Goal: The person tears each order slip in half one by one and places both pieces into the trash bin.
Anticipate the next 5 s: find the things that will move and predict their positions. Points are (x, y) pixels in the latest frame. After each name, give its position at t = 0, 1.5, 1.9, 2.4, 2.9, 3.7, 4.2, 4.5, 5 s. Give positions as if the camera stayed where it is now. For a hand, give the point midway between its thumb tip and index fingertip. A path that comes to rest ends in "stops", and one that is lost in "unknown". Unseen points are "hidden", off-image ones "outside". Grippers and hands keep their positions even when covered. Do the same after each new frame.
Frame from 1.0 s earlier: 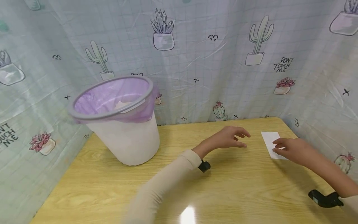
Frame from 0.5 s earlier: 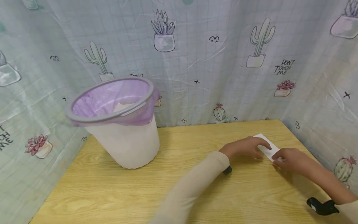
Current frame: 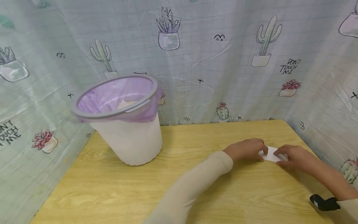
white paper order slip: (272, 154) (270, 153) (266, 152) (258, 148) (242, 144) (227, 150) (216, 143) (208, 136) (202, 127)
left hand: (264, 160) (266, 152) (264, 147) (257, 139) (242, 134) (224, 138) (214, 133) (206, 125) (200, 113)
right hand: (276, 161) (274, 154) (273, 152) (265, 143) (248, 138) (232, 143) (221, 137) (214, 129) (209, 117)

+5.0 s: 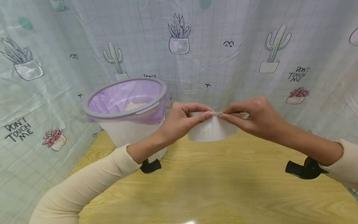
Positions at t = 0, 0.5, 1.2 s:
white paper order slip: (213, 129) (200, 117) (179, 110)
white paper half slip: hidden (230, 121) (237, 109)
left hand: (211, 115) (199, 104) (180, 94)
right hand: (220, 119) (228, 111) (235, 98)

